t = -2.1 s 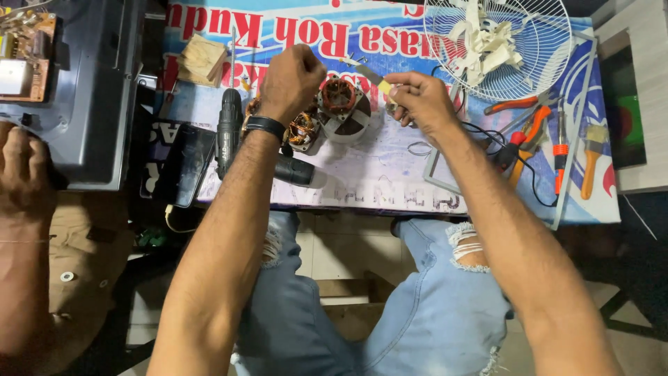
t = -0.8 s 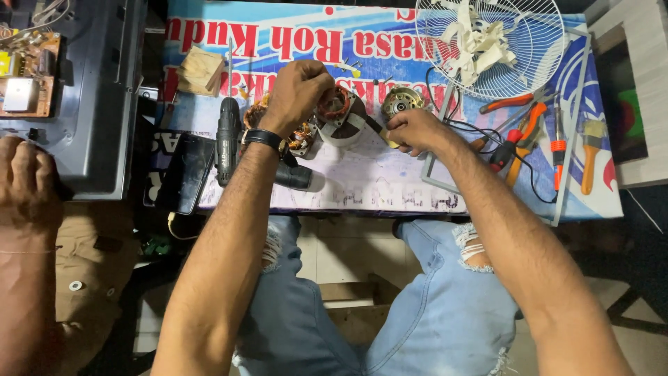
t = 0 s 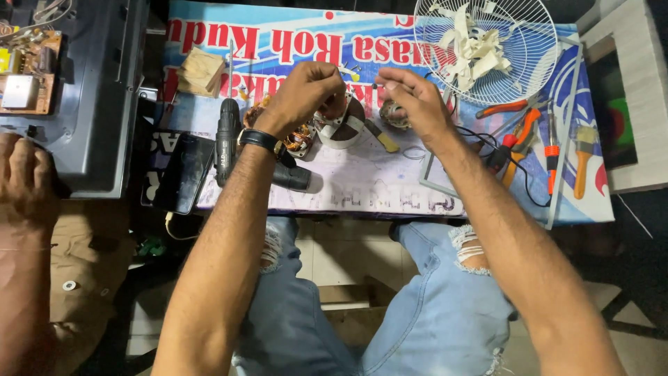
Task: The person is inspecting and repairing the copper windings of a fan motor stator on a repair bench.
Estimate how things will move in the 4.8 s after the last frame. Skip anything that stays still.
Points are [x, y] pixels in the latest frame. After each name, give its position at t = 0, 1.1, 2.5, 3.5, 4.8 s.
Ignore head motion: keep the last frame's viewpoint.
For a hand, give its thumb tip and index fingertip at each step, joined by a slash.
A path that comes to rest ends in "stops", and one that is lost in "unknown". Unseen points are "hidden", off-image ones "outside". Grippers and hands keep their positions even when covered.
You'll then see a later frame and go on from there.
left hand: [340, 82]/[336, 98] [322, 110]/[321, 117] [316, 79]/[316, 84] [322, 88]/[321, 102] [320, 87]/[324, 94]
right hand: [388, 85]/[380, 72] [381, 104]/[379, 103] [369, 88]/[366, 92] [353, 89]/[352, 93] [341, 107]/[342, 110]

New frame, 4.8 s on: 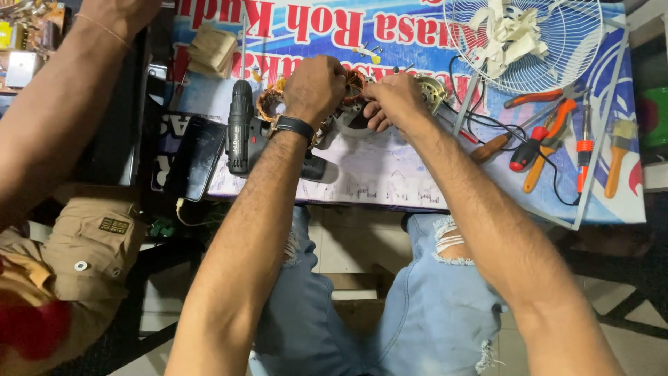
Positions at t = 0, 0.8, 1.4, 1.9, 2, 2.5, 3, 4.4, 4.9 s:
left hand: [340, 71]/[344, 79] [337, 68]/[337, 77] [343, 81]/[344, 81] [344, 70]/[339, 79] [348, 75]/[340, 80] [344, 79]/[338, 94] [343, 72]/[341, 79] [349, 79]/[348, 91] [351, 78]/[345, 88]
right hand: [363, 94]/[363, 97] [365, 98]/[366, 103] [366, 94]/[370, 101] [368, 96]/[369, 98] [369, 98]/[368, 98] [366, 91]/[368, 95] [370, 96]/[372, 94] [361, 82]/[360, 83] [357, 78]/[358, 81]

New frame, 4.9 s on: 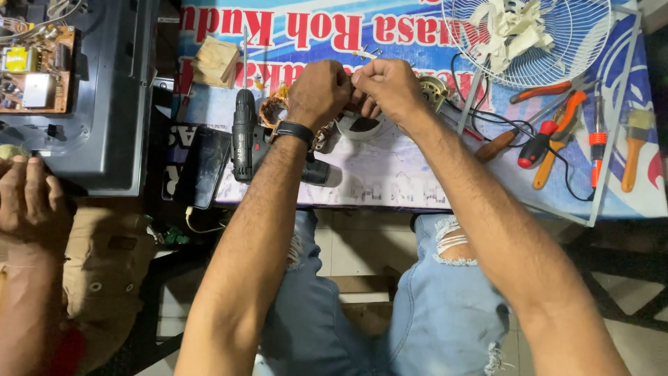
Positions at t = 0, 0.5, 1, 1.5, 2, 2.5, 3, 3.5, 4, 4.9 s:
left hand: [348, 81]/[343, 91] [351, 82]/[347, 87] [346, 80]/[346, 86] [340, 86]/[343, 95] [340, 74]/[340, 81] [342, 71]/[340, 80] [343, 71]/[341, 78] [345, 70]/[340, 78] [338, 69]/[339, 78] [338, 75]/[332, 83]
right hand: [354, 80]/[354, 84] [356, 101]/[356, 93] [358, 89]/[358, 88] [360, 81]/[357, 82] [350, 73]/[350, 68] [351, 89]/[344, 85] [346, 84]/[342, 82] [349, 94]/[345, 85] [347, 87]/[345, 86] [346, 76]/[351, 74]

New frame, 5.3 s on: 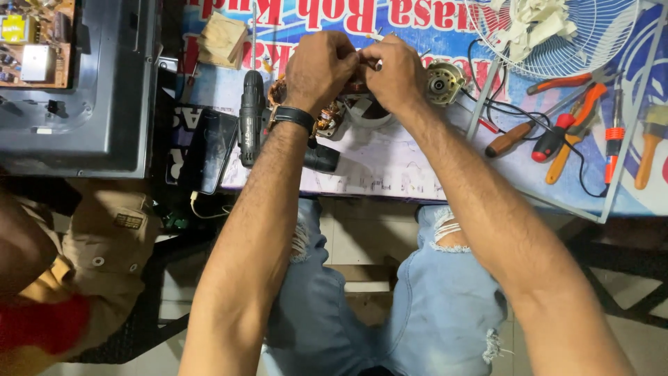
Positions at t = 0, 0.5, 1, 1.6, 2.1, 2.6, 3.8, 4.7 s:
left hand: [358, 49]/[354, 55] [350, 52]/[351, 56] [360, 48]/[354, 56] [360, 54]/[354, 62] [359, 50]/[356, 55] [371, 38]/[370, 48] stops
right hand: [359, 69]/[361, 58] [351, 76]/[358, 69] [361, 70]/[358, 64] [355, 67]/[362, 64] [354, 69]/[359, 70] [398, 43]/[399, 43] [429, 43]/[419, 52] [432, 43]/[419, 54]

